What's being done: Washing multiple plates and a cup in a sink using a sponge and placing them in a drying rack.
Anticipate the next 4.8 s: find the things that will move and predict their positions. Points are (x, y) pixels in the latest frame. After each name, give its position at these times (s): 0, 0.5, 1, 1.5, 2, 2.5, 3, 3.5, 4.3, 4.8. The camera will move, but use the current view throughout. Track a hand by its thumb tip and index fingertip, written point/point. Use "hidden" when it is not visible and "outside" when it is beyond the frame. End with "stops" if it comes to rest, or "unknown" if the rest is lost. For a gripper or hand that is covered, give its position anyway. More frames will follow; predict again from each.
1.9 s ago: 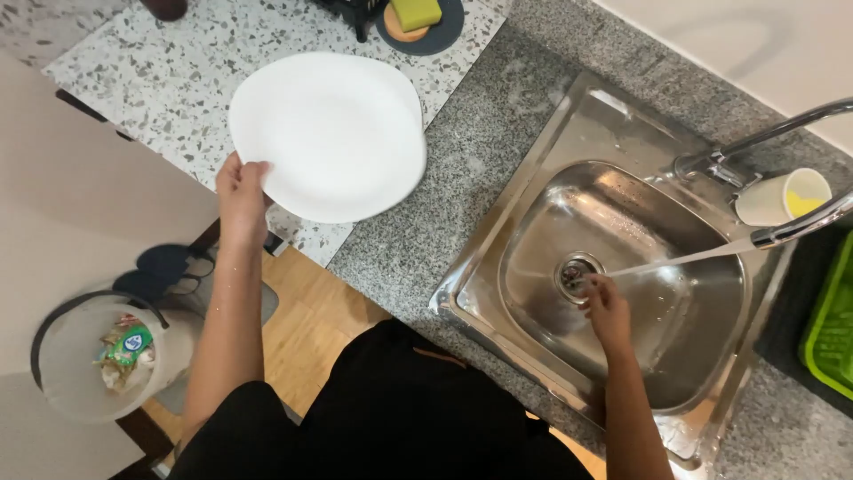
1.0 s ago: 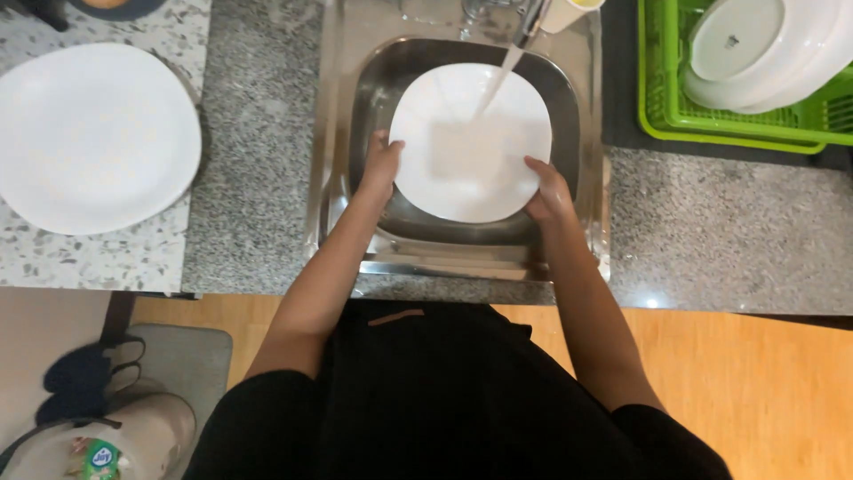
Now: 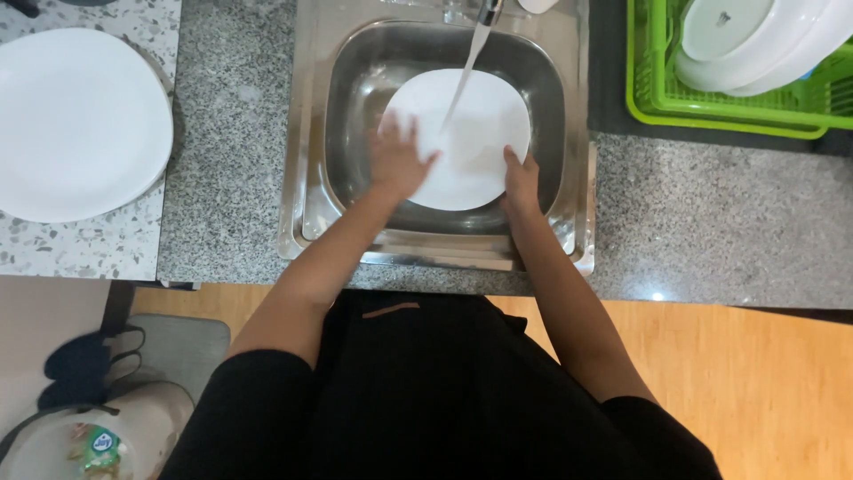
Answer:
white plate with logo on underside: (456, 139) (456, 129) (452, 130) (444, 128) (452, 132) (456, 135) (458, 130) (439, 123) (446, 131) (447, 134)
left hand: (441, 153)/(414, 119) (444, 112)/(445, 80) (400, 103)/(398, 122) (379, 112)/(394, 125) (378, 122)/(397, 126) (383, 120)/(400, 144) (381, 119)/(397, 128) (372, 114)/(385, 124) (384, 118)/(395, 136) (389, 119)/(400, 136)
right hand: (506, 141)/(506, 144) (519, 137)/(511, 134) (514, 136)/(507, 141) (490, 148)/(522, 122) (418, 135)/(417, 102) (389, 137)/(397, 100) (459, 111)/(460, 77) (433, 159)/(425, 122) (470, 137)/(484, 107) (399, 176)/(402, 147)

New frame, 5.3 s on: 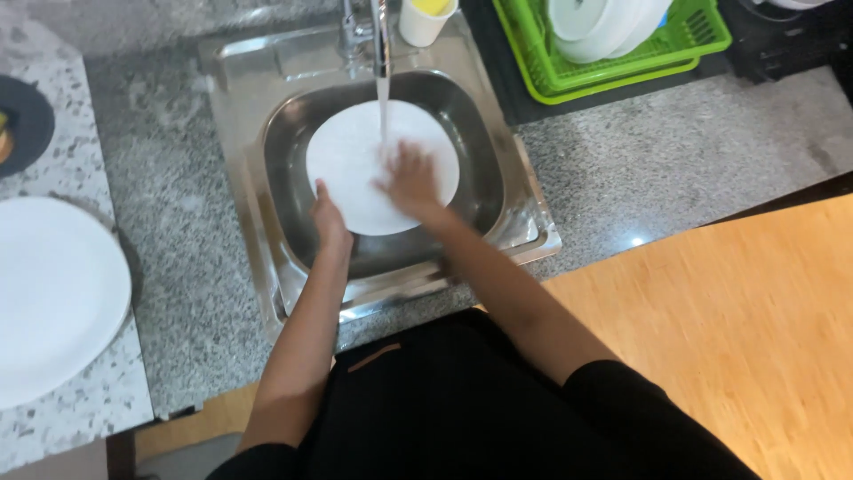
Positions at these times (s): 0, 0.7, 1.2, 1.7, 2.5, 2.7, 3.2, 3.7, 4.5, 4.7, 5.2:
white plate with logo on underside: (382, 167) (383, 167) (388, 161) (377, 164) (387, 165) (402, 159) (384, 160) (372, 165) (393, 177) (393, 175) (369, 164)
left hand: (323, 168)/(338, 180) (321, 169)/(338, 180) (324, 173)/(341, 175) (327, 177)/(334, 185) (399, 146)/(383, 116) (338, 142)/(323, 131) (310, 172)/(322, 165) (308, 181)/(317, 187) (326, 179)/(331, 186) (325, 179)/(332, 178) (304, 192)/(309, 195)
right hand: (375, 180)/(382, 151) (360, 180)/(360, 146) (392, 137)/(387, 110) (388, 215)/(365, 202) (437, 170)/(431, 159) (455, 164)/(438, 155) (453, 136)/(446, 148) (350, 163)/(352, 126) (324, 174)/(313, 156) (333, 170)/(315, 145) (329, 226)/(318, 191)

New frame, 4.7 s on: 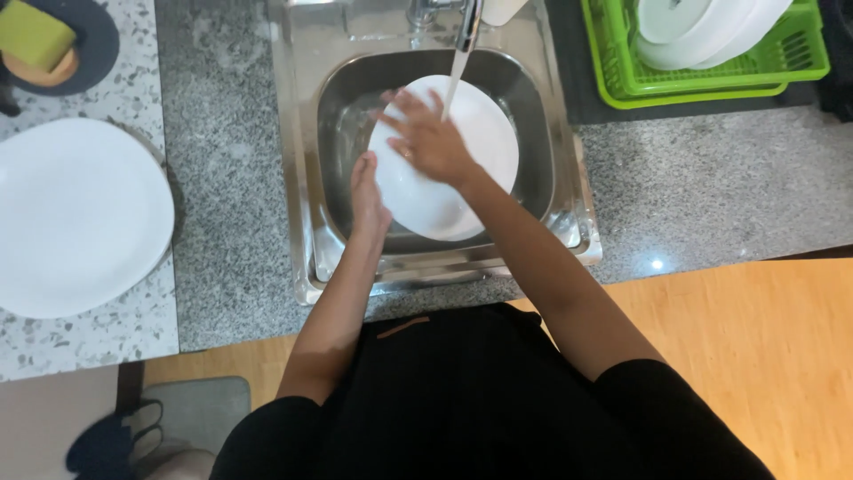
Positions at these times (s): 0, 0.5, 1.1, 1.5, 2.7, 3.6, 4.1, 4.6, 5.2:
white plate with logo on underside: (444, 157) (422, 141) (419, 139) (431, 148) (443, 144) (447, 151) (435, 149) (448, 147) (428, 148)
left hand: (373, 149)/(380, 150) (351, 160)/(356, 164) (341, 155)/(348, 151) (391, 149)/(359, 125) (390, 123)/(381, 130) (369, 134)/(382, 152) (372, 128)/(381, 144) (390, 134)/(386, 141) (360, 130)/(369, 128)
right hand: (385, 142)/(372, 113) (371, 199)/(365, 161) (486, 94)/(480, 104) (516, 121)/(495, 147) (510, 117)/(501, 136) (416, 111)/(413, 76) (506, 115)/(494, 131) (524, 109)/(518, 126) (496, 123)/(489, 140)

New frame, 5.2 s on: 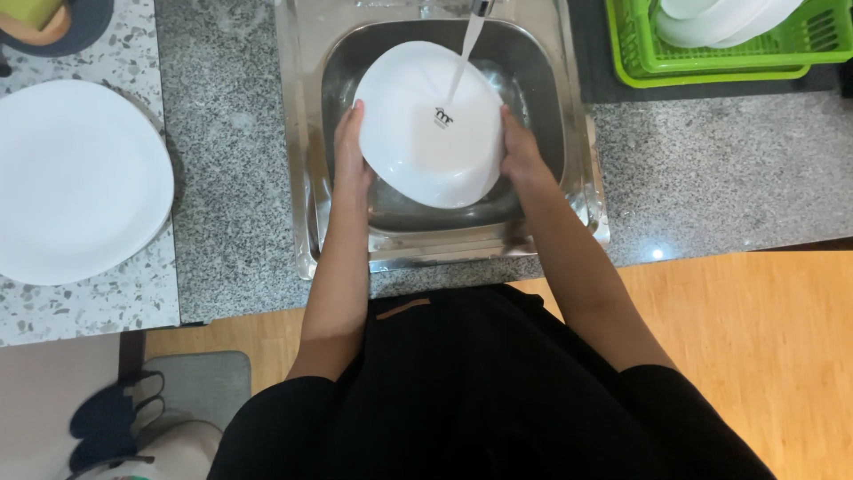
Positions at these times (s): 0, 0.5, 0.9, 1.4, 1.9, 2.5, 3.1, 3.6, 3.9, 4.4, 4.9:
white plate with logo on underside: (431, 124) (475, 117) (434, 150) (449, 131) (441, 125) (426, 103) (461, 114) (447, 122) (474, 108) (482, 166) (538, 141)
left hand: (361, 101)/(370, 100) (395, 122)/(407, 133) (363, 107)/(408, 132) (392, 127)/(397, 125) (384, 138)/(389, 117) (369, 133)/(364, 102) (399, 124)/(391, 115) (367, 116)/(365, 108) (392, 116)/(397, 130) (421, 108)/(430, 123) (437, 157)/(443, 144)
right hand: (502, 100)/(494, 118) (541, 76)/(533, 85) (467, 171)/(496, 165) (473, 195)/(477, 186) (467, 115)/(475, 82) (441, 118)/(432, 98) (522, 107)/(518, 105) (499, 115)/(504, 136) (530, 94)/(527, 114) (533, 190)/(518, 172) (617, 134)/(586, 119)

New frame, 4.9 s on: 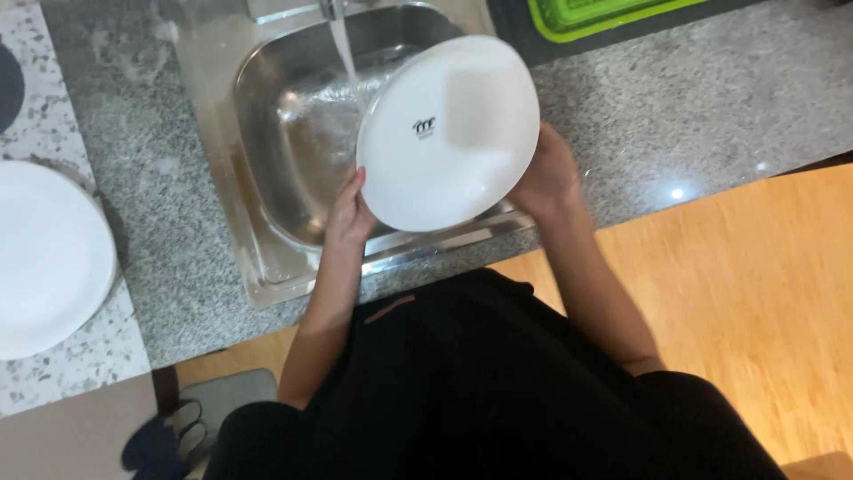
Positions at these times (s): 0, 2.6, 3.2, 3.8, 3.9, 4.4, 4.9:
white plate with logo on underside: (448, 133) hidden outside stops
white rounded-square plate: (37, 259) (37, 259) (37, 259) (69, 243) (71, 241) stops
left hand: (365, 166)/(372, 150) (384, 185)/(374, 167) (74, 263)/(12, 279) (18, 314)/(6, 332) (9, 316)/outside (18, 303)/outside (14, 301)/outside

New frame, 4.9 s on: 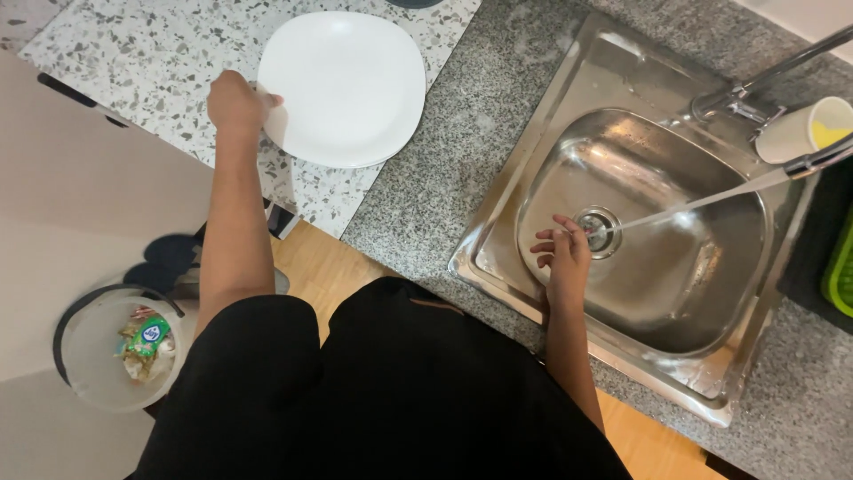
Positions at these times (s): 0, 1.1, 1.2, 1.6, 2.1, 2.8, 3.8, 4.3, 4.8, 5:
white rounded-square plate: (341, 89) (353, 91) (354, 95) (458, 109) (612, 226) (575, 217) (582, 232) (574, 224) (596, 223) (598, 225)
left hand: (281, 100)/(249, 99) (296, 90)/(275, 83) (296, 95)/(277, 89) (391, 95)/(371, 73) (575, 194)/(561, 173) (552, 199)/(536, 188) (585, 217)/(586, 184) (550, 191)/(530, 178) (583, 181)/(563, 175) (577, 182)/(558, 175)
right hand: (559, 232)/(554, 219) (414, 95)/(428, 92) (421, 100)/(432, 93) (539, 146)/(549, 139) (661, 255)/(682, 258) (624, 242)/(642, 242) (619, 255)/(650, 235) (631, 248)/(645, 256) (656, 239)/(660, 245) (664, 236)/(667, 242)

